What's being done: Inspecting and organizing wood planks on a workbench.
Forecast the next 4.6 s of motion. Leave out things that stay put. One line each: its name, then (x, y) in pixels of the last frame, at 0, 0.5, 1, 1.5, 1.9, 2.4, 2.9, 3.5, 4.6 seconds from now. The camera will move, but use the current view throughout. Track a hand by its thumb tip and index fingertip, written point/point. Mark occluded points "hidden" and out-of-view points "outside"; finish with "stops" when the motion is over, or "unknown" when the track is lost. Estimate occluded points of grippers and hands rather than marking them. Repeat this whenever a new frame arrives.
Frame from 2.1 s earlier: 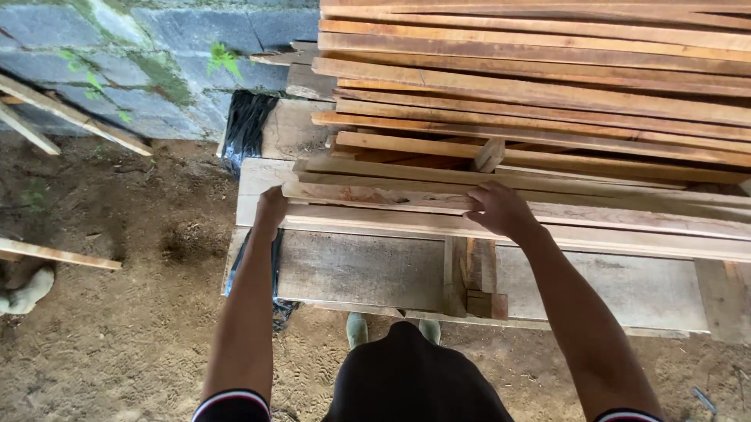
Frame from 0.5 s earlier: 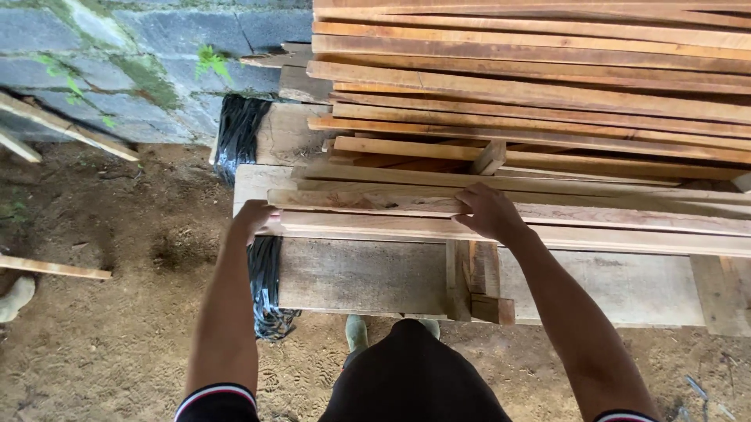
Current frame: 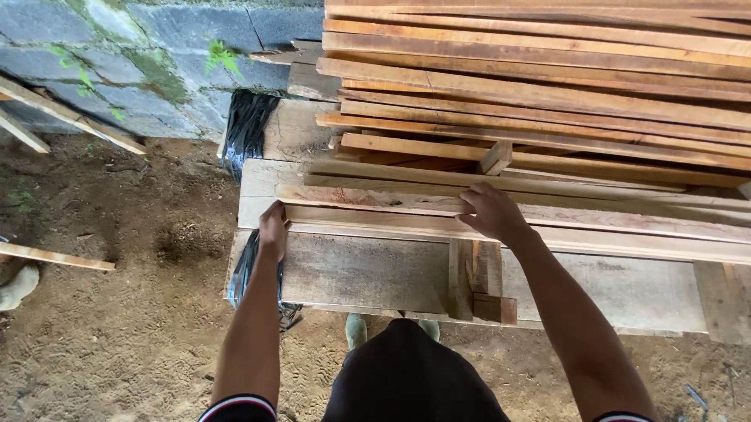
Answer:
left hand: (282, 204)/(285, 195) (282, 209)/(286, 198) (283, 210)/(285, 198) (281, 208)/(284, 196) (283, 208)/(286, 195) (282, 208)/(284, 192) (284, 200)/(287, 197) (281, 197)/(288, 207) (318, 178)/(298, 193)
right hand: (463, 220)/(464, 200) (462, 219)/(464, 199) (466, 220)/(466, 200) (460, 218)/(463, 200) (460, 222)/(464, 201) (456, 219)/(459, 202) (451, 213)/(448, 203) (449, 214)/(446, 206) (455, 207)/(456, 191)

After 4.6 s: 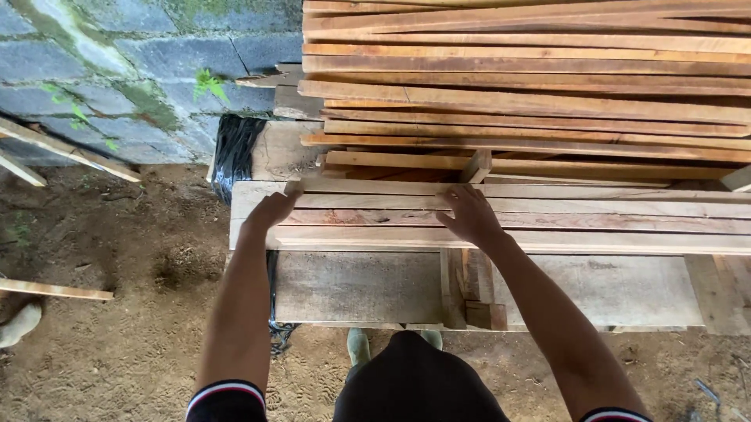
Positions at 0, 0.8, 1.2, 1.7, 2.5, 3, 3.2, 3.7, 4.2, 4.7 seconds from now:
pale wood plank: (522, 206) (520, 198) (517, 196) (511, 198) (517, 195) (502, 197) (501, 197) (499, 200) (501, 199) (507, 204)
left hand: (303, 193)/(286, 208) (289, 191)/(288, 202) (289, 185)/(291, 200) (303, 203)/(296, 206) (282, 204)/(284, 205) (282, 196)/(278, 199) (278, 199)/(285, 203) (292, 203)/(291, 205) (281, 202)/(284, 203) (270, 212)/(273, 195)
right hand: (439, 215)/(440, 199) (431, 209)/(433, 194) (427, 205)/(432, 188) (434, 206)/(439, 187) (428, 206)/(431, 186) (415, 205)/(419, 188) (412, 206)/(417, 190) (401, 208)/(405, 192) (405, 211)/(409, 191) (404, 201)/(403, 186)

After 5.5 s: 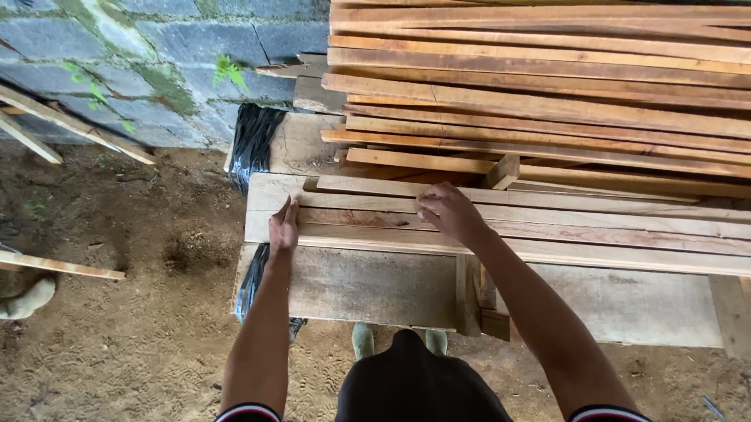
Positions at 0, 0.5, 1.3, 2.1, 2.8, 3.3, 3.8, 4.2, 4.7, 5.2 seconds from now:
left hand: (295, 201)/(292, 197) (287, 181)/(298, 183) (298, 183)/(302, 187) (290, 177)/(296, 173) (289, 180)/(297, 178) (288, 178)/(301, 198) (347, 200)/(344, 173) (351, 251)/(344, 189) (414, 248)/(426, 203) (433, 248)/(451, 193)
right hand: (422, 216)/(420, 206) (425, 196)/(430, 179) (429, 202)/(439, 200) (423, 205)/(433, 194) (427, 202)/(436, 191) (410, 197)/(409, 183) (435, 240)/(438, 190) (445, 254)/(451, 204) (444, 247)/(457, 198) (539, 257)/(543, 208)

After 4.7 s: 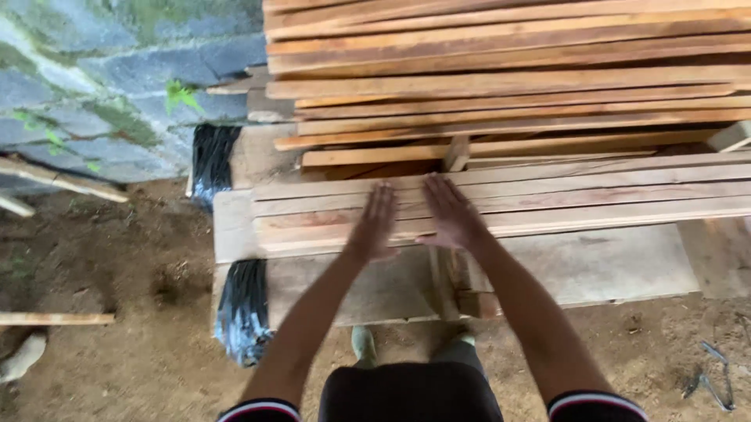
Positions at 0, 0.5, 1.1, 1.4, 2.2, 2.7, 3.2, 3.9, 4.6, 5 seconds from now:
left hand: (390, 242)/(394, 195) (410, 239)/(418, 182) (416, 238)/(421, 182) (463, 238)/(471, 187) (479, 233)/(501, 173) (478, 235)/(502, 174) (481, 234)/(505, 175) (481, 217)/(513, 184) (478, 216)/(520, 183) (493, 220)/(522, 196)
right hand: (419, 235)/(423, 185) (514, 231)/(509, 182) (572, 224)/(585, 170) (571, 226)/(581, 170) (587, 225)/(593, 179) (667, 223)/(671, 169) (668, 218)/(670, 169) (669, 217)/(672, 183) (671, 215)/(675, 181) (671, 224)/(679, 189)

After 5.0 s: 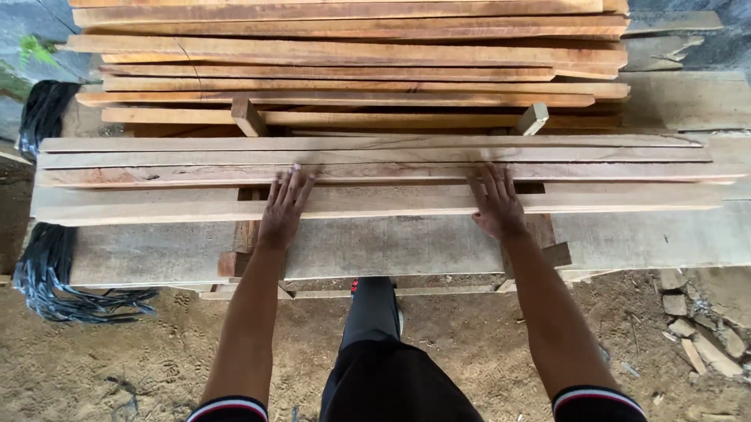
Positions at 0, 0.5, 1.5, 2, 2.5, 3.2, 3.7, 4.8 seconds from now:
pale wood plank: (383, 200) (382, 218) (385, 228) (385, 237) (387, 237) (380, 242) (377, 244) (386, 241)
left hand: (296, 199)/(313, 175) (299, 214)/(311, 195) (297, 243)/(301, 225) (359, 239)/(347, 240) (313, 230)/(300, 242) (307, 232)/(303, 235) (314, 232)/(307, 239) (312, 205)/(309, 207)
right hand: (479, 213)/(469, 176) (484, 227)/(480, 200) (474, 251)/(484, 229) (433, 240)/(436, 239) (482, 227)/(499, 243) (476, 209)/(495, 233) (478, 206)/(492, 235) (499, 184)/(498, 197)

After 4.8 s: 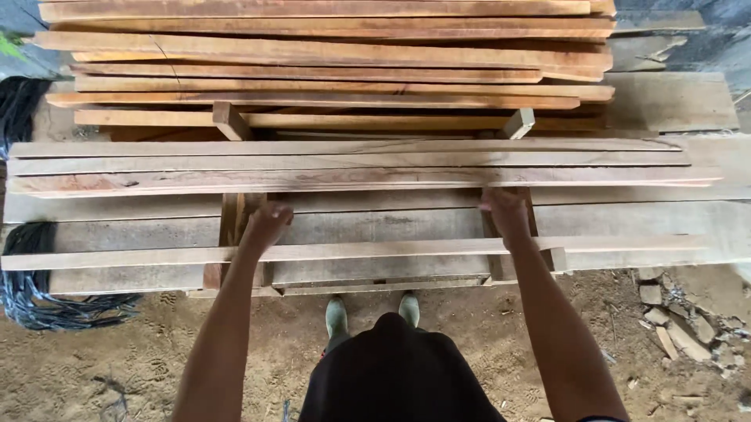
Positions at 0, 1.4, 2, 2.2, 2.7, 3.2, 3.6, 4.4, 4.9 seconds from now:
red-stained wood plank: (370, 178) (372, 194) (376, 199) (378, 193) (372, 192) (376, 219) (378, 229) (383, 227) (377, 226)
left hand: (294, 211)/(291, 212) (283, 193)/(286, 201) (285, 183)/(285, 181) (296, 191)/(292, 190) (297, 188)/(287, 188) (297, 220)/(287, 217) (300, 233)/(287, 229) (342, 259)/(335, 228) (356, 258)/(353, 223)
right hand: (482, 190)/(481, 203) (488, 181)/(483, 189) (475, 177)/(472, 176) (461, 186)/(471, 183) (455, 184)/(468, 185) (463, 213)/(473, 210) (461, 232)/(475, 226) (426, 258)/(426, 225) (408, 256)/(407, 224)

